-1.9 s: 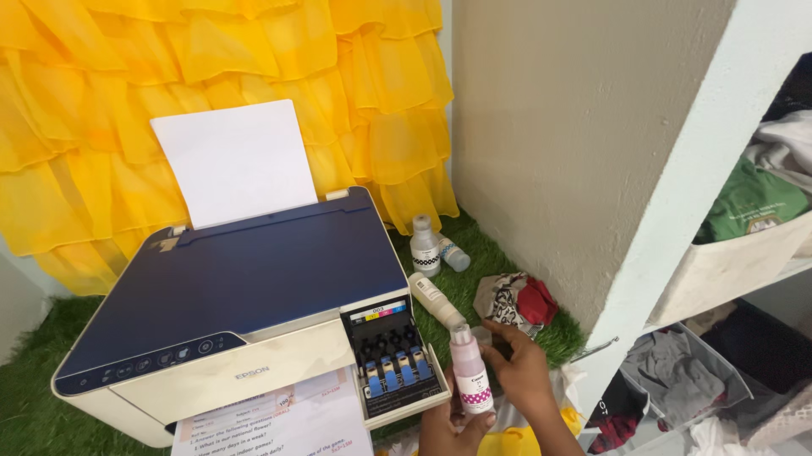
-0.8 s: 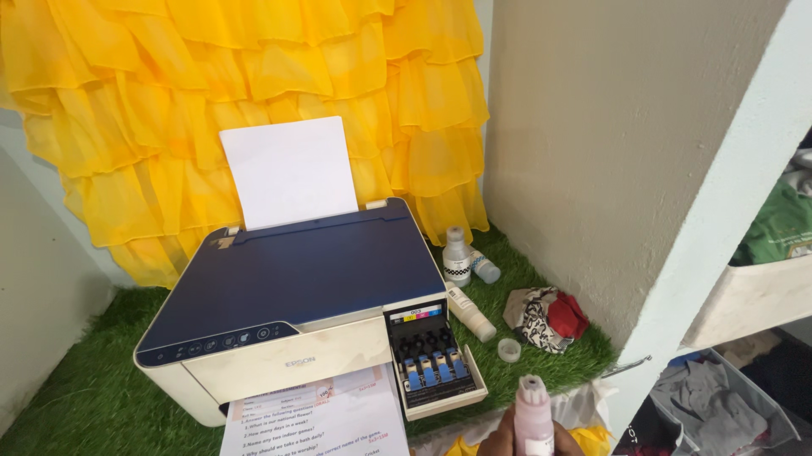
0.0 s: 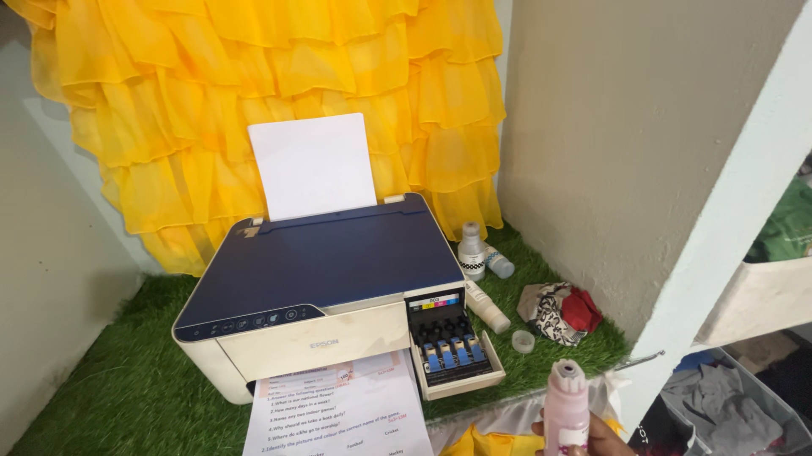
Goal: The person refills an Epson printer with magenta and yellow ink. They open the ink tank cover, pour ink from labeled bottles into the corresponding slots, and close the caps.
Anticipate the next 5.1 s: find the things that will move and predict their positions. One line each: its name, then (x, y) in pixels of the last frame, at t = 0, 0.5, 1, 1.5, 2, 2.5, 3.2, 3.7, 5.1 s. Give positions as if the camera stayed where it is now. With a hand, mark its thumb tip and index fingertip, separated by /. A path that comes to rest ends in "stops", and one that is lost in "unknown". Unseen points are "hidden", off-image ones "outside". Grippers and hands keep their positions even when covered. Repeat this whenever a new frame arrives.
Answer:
magenta ink bottle: (566, 413) (593, 368) (587, 361) (565, 348) (525, 311) (506, 291) (470, 279) (453, 285) (448, 280)
left hand: (524, 438)/(523, 405) (462, 397)/(466, 399) (386, 405)/(412, 397) (440, 426)/(450, 413) (457, 308)/(471, 284) (487, 299)/(492, 274) (467, 303)/(459, 260) (452, 300)/(444, 270) (449, 302)/(444, 274)
right hand: (565, 444)/(551, 406) (603, 401)/(595, 357) (597, 394)/(585, 355) (574, 378)/(572, 342) (531, 333)/(533, 297) (512, 307)/(504, 266) (479, 286)/(454, 246) (462, 288)/(434, 242) (460, 257)/(447, 242)

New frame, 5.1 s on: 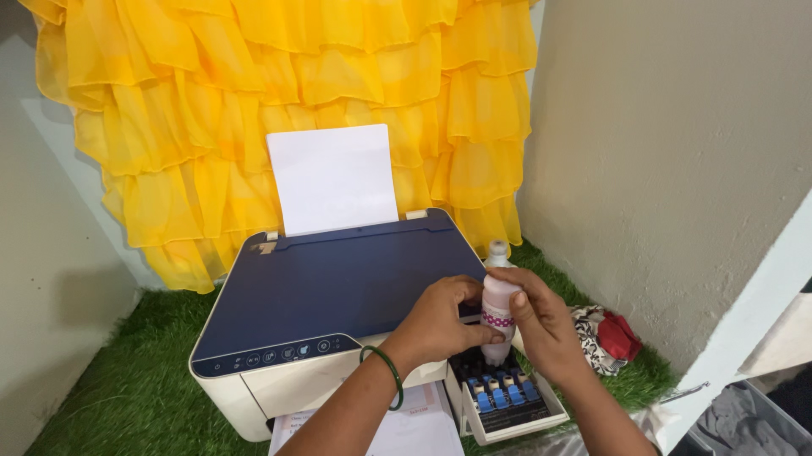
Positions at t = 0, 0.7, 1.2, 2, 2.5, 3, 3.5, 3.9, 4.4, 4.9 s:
right hand: (514, 294)/(494, 273) (488, 311)/(492, 278) (491, 306)/(491, 276) (492, 308)/(493, 278) (531, 290)/(496, 280) (528, 289)/(494, 277) (525, 292)/(495, 278) (504, 302)/(493, 277) (487, 313)/(491, 280) (487, 313)/(491, 279)

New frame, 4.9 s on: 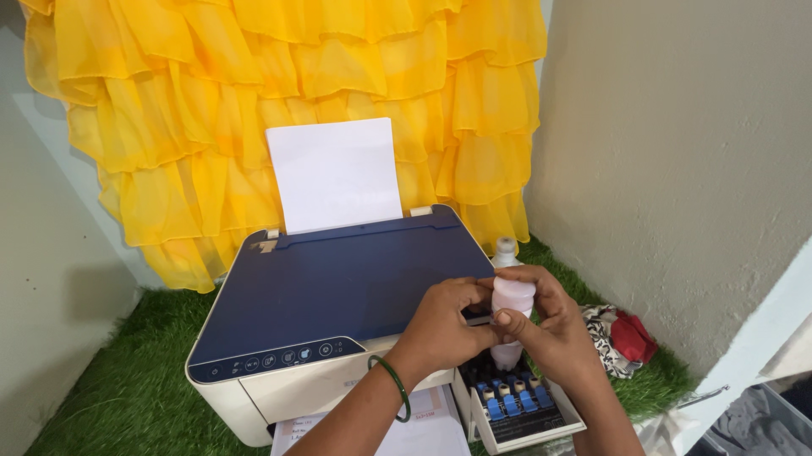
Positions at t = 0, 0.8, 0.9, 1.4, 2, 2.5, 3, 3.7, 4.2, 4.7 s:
right hand: (497, 314)/(501, 278) (558, 289)/(505, 278) (562, 287)/(506, 279) (511, 311)/(506, 278) stops

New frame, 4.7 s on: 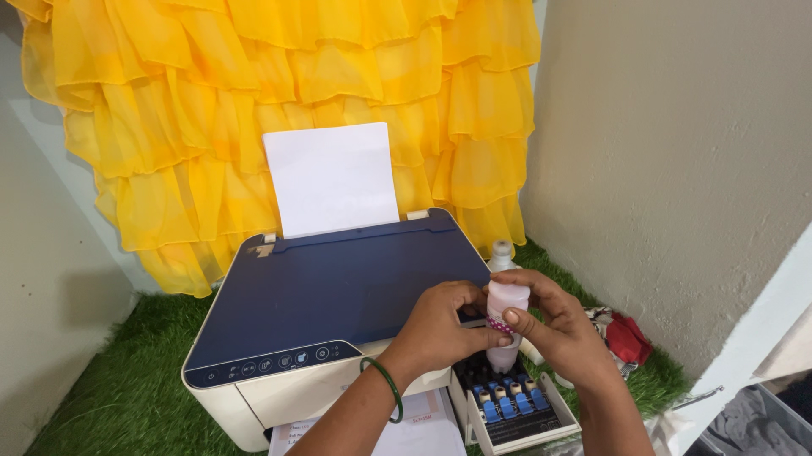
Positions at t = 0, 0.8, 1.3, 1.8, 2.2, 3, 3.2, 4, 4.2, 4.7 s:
right hand: (504, 315)/(498, 281) (503, 319)/(497, 282) (502, 321)/(498, 280) (503, 322)/(500, 282) (569, 289)/(502, 283) (509, 314)/(498, 280) stops

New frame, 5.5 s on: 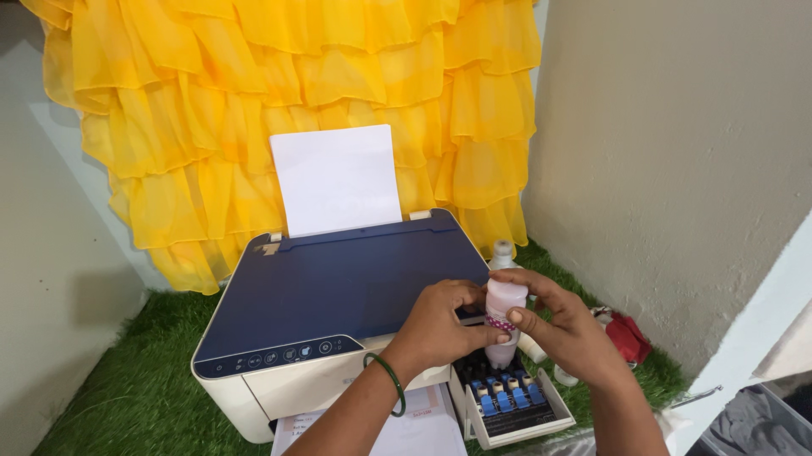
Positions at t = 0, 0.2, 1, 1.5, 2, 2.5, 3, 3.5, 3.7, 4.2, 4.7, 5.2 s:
magenta ink bottle: (504, 323) (503, 325) (503, 327) (504, 327) (506, 328) (506, 328) (506, 330) (506, 335) (509, 337) (524, 336) (561, 336) (573, 351)
left hand: (506, 342)/(495, 308) (507, 342)/(494, 309) (507, 348)/(491, 316) (492, 323)/(495, 302) (477, 301)/(492, 302) (477, 302)/(492, 303) (480, 307)/(489, 305) (481, 317)/(490, 307) (483, 321)/(490, 310) (500, 336)/(502, 322) (523, 355)/(520, 356) (551, 375)/(549, 374)
right hand: (510, 316)/(500, 278) (510, 317)/(500, 278) (511, 317)/(497, 281) (512, 317)/(500, 280) (526, 302)/(501, 284) (515, 322)/(502, 283) (508, 328)/(500, 284) (508, 333)/(503, 286) (510, 335)/(504, 288) (532, 335)/(535, 287) (581, 339)/(600, 290) (601, 374)/(629, 336)

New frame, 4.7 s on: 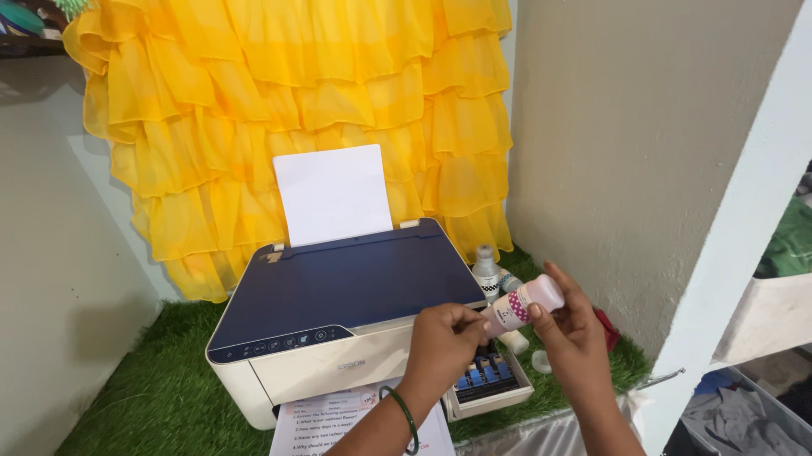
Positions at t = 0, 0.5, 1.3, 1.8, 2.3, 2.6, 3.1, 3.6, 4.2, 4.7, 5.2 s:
magenta ink bottle: (518, 308) (524, 316) (563, 360) (590, 409) (627, 430) (611, 426) (566, 415) (551, 411) (563, 420) (565, 429) (570, 437)
clear plastic bottle cap: (540, 361) (540, 361) (540, 361) (540, 361) (540, 361) (540, 361) (540, 361) (540, 361) (606, 366) (602, 375) (589, 389)
left hand: (486, 325)/(485, 327) (507, 338)/(507, 338) (553, 427)/(545, 380) outside/(558, 414) outside/(591, 433) outside/(585, 412) (580, 455)/(546, 408) (563, 452)/(533, 409) outside/(540, 418) outside/(541, 422) outside/(547, 419)
right hand: (533, 308)/(549, 269) (546, 333)/(567, 301) (582, 406)/(616, 385) outside/(639, 442) outside/(651, 449) outside/(638, 450) (586, 386)/(588, 363) (544, 368)/(543, 346) (606, 387)/(607, 345) (615, 400)/(593, 349) (624, 404)/(573, 367)

